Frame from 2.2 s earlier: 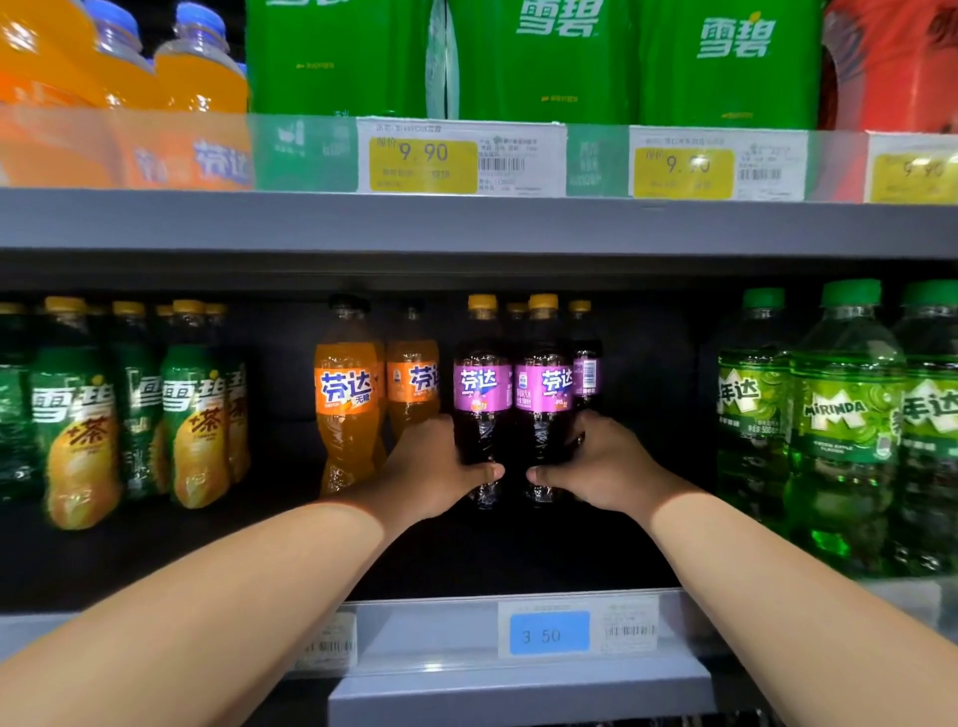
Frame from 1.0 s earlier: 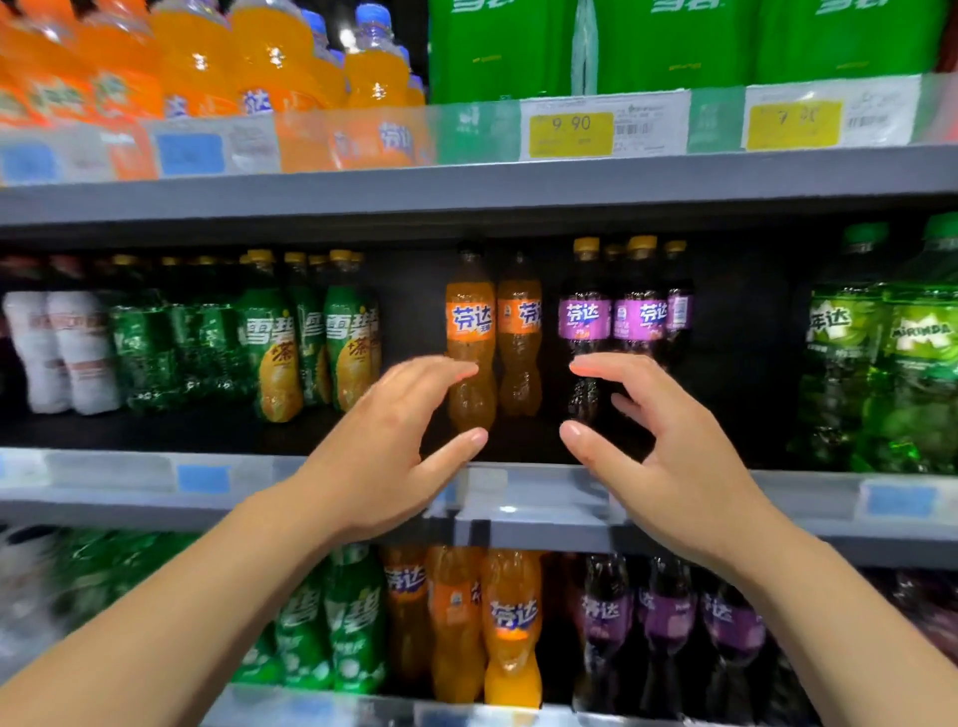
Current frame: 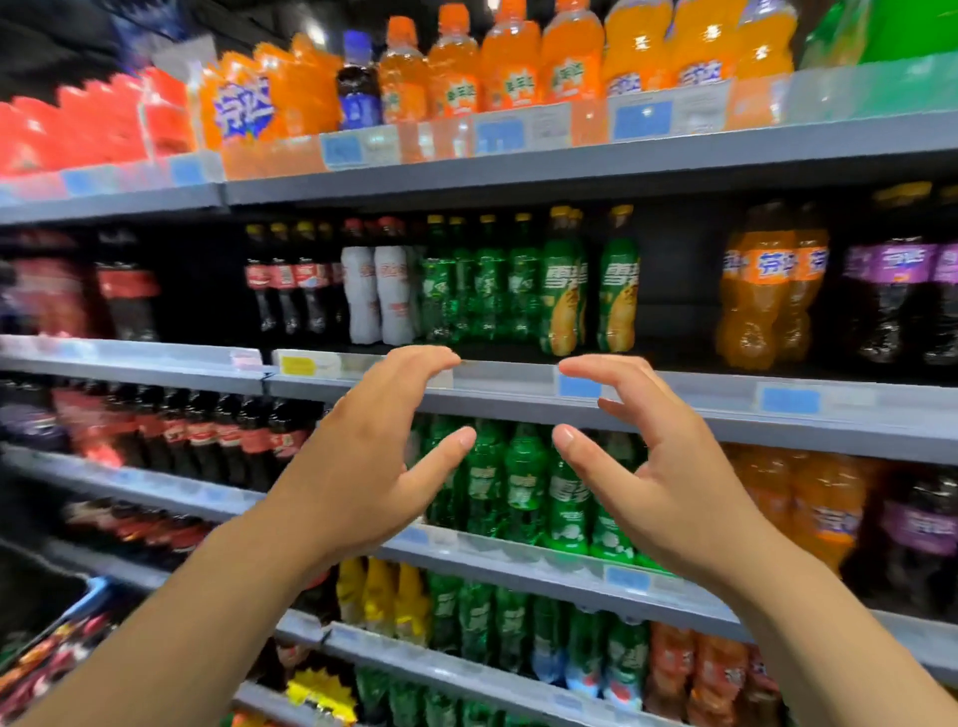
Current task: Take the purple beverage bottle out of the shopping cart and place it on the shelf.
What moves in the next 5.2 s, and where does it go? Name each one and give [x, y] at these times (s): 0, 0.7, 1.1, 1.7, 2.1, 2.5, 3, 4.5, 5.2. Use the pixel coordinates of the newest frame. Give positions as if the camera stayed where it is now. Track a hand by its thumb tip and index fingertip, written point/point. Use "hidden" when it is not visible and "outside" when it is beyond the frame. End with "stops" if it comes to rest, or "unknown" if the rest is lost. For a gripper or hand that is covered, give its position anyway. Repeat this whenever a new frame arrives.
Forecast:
left hand: [464, 430]/[456, 352] [262, 398]/[247, 349] [98, 435]/[71, 395] outside outside outside outside outside outside
right hand: [550, 419]/[547, 368] [329, 375]/[319, 344] [191, 418]/[173, 385] outside outside outside outside outside outside

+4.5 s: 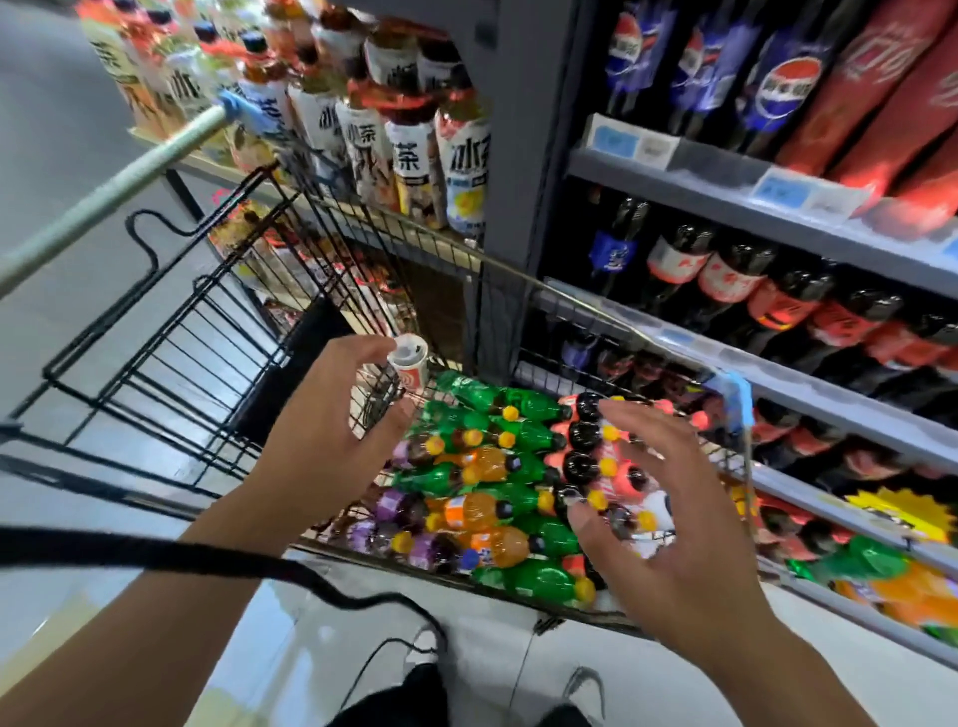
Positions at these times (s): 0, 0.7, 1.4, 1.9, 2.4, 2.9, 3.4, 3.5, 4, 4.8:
purple Fanta bottle with yellow cap: [398, 507] [398, 507] [398, 507] [398, 495] [415, 441] [450, 357] [551, 411] [562, 413] [814, 475] hidden
purple Fanta bottle with yellow cap: [410, 451] [410, 451] [410, 451] [407, 441] [448, 385] [524, 329] [656, 358] [670, 367] [877, 453] hidden
left hand: [409, 398]/[394, 347] [379, 464]/[392, 424] [381, 502]/[388, 495] [375, 496]/[398, 473] [399, 463]/[413, 418] [443, 429]/[468, 368] [489, 477]/[567, 431] [505, 495]/[592, 432] [805, 533]/[865, 479] outside
right hand: [578, 505]/[602, 410] [414, 439]/[436, 392] unknown

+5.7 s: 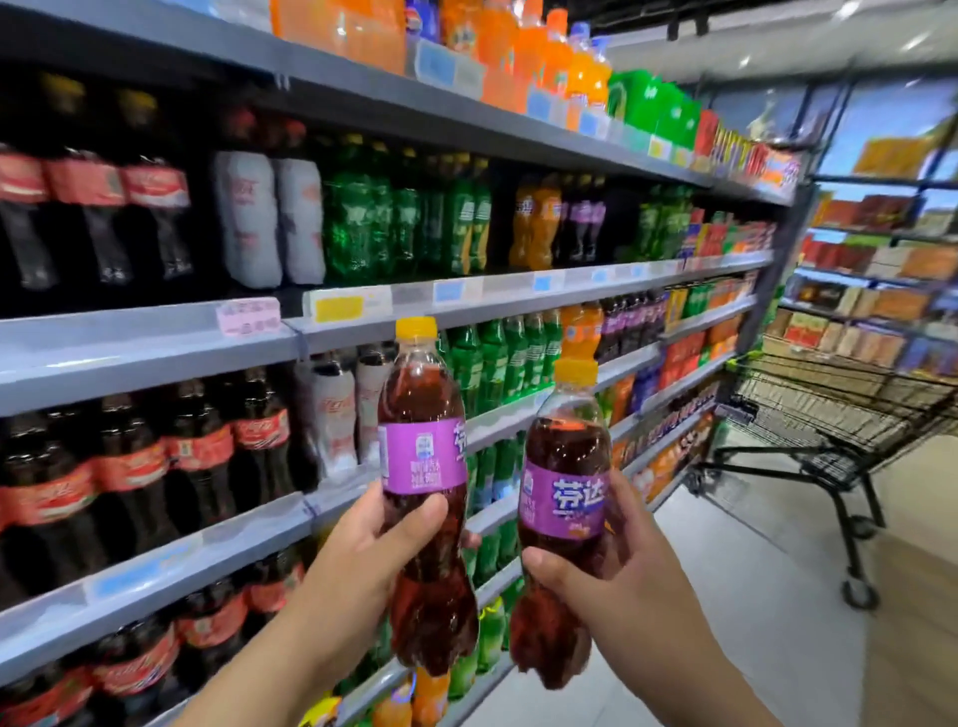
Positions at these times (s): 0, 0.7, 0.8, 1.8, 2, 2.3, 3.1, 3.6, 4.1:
purple Fanta bottle with yellow cap: [425, 487] [637, 391] [653, 374] [667, 236] [659, 215] [641, 211] [604, 223] [604, 223] [595, 223]
purple Fanta bottle with yellow cap: [563, 519] [773, 396] [791, 378] [712, 244] [701, 220] [667, 212] [619, 225] [612, 224] [611, 223]
left hand: [463, 519]/[457, 486] [665, 425]/[642, 395] [686, 404]/[661, 372] [685, 249]/[666, 233] [675, 232]/[657, 219] [647, 230]/[641, 216] [614, 232]/[594, 216] [612, 244]/[593, 222] [605, 248]/[582, 231]
right hand: [528, 570]/[576, 464] [748, 430]/[758, 381] [776, 407]/[773, 364] [695, 254]/[708, 235] [683, 232]/[697, 214] [652, 226]/[663, 205] [615, 238]/[615, 215] [608, 242]/[607, 221] [606, 251]/[608, 239]

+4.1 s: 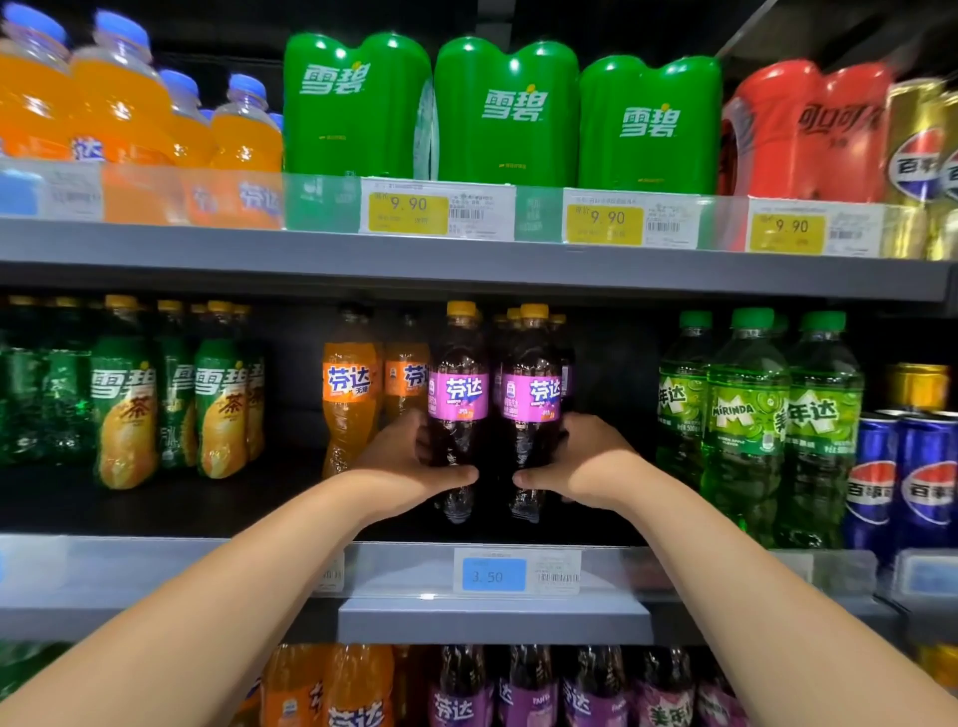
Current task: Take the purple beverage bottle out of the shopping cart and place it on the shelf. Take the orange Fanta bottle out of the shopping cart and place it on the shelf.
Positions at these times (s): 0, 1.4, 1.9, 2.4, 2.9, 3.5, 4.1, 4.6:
left hand: [477, 472]/[446, 424] [470, 456]/[441, 403] [455, 439]/[414, 352] [242, 568]/[262, 447] outside unknown
right hand: [509, 479]/[530, 448] [503, 470]/[532, 455] [524, 440]/[545, 385] [336, 555]/[354, 463] outside unknown

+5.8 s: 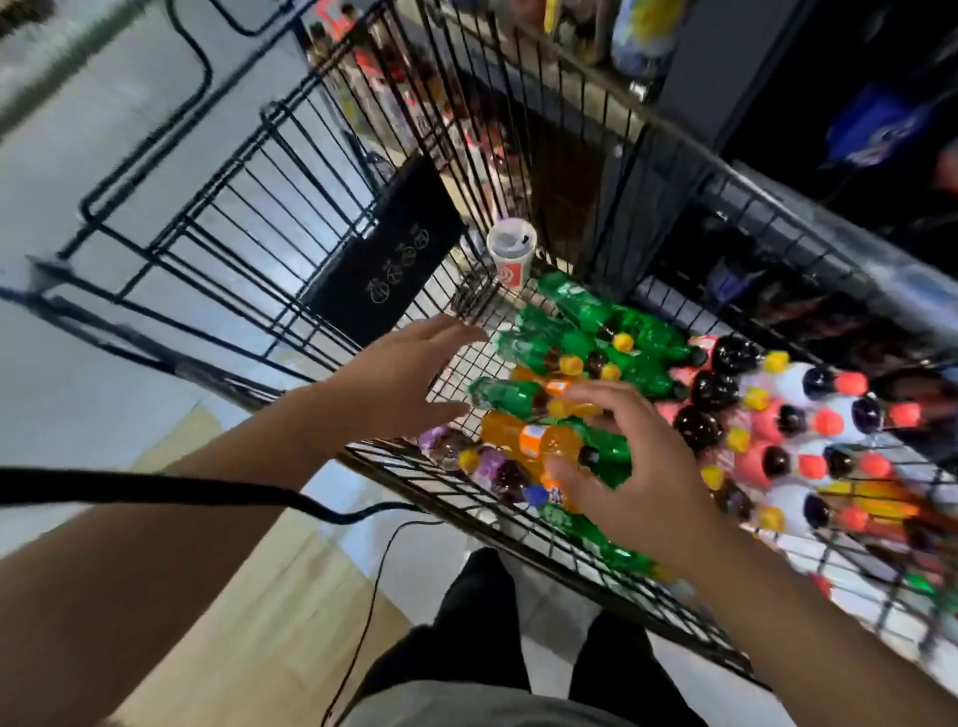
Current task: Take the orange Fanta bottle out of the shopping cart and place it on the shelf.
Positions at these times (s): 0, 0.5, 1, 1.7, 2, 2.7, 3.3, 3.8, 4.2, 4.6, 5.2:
purple Fanta bottle with yellow cap: [443, 447] [443, 447] [458, 454] [465, 447] [522, 417] [703, 406] [683, 435] [727, 425] outside hidden hidden
purple Fanta bottle with blue cap: [497, 472] [497, 472] [499, 474] [559, 422] [660, 423] [765, 464] [757, 463] [858, 469] outside hidden hidden
right hand: [546, 459]/[556, 394] [502, 485]/[518, 429] [521, 486]/[520, 472] [614, 415]/[618, 391] [747, 424]/[769, 395] [835, 445]/[864, 421] [730, 447]/[815, 424] [819, 446]/[864, 427] outside unknown

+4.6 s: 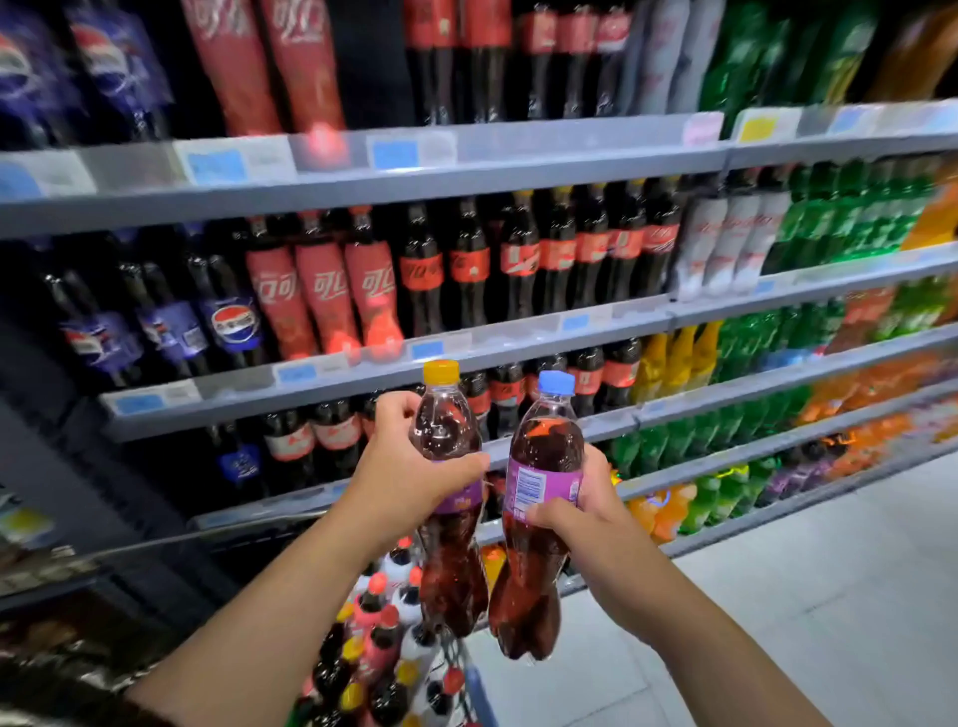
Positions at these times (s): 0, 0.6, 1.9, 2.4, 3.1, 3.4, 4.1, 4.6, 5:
purple Fanta bottle with yellow cap: [449, 498] [859, 333] outside outside outside outside outside outside outside
purple Fanta bottle with blue cap: [539, 510] outside outside outside outside outside outside outside outside
left hand: [484, 466]/[435, 408] [908, 280]/[864, 225] outside outside outside outside outside outside outside
right hand: [524, 511]/[537, 445] outside outside outside outside outside outside outside outside

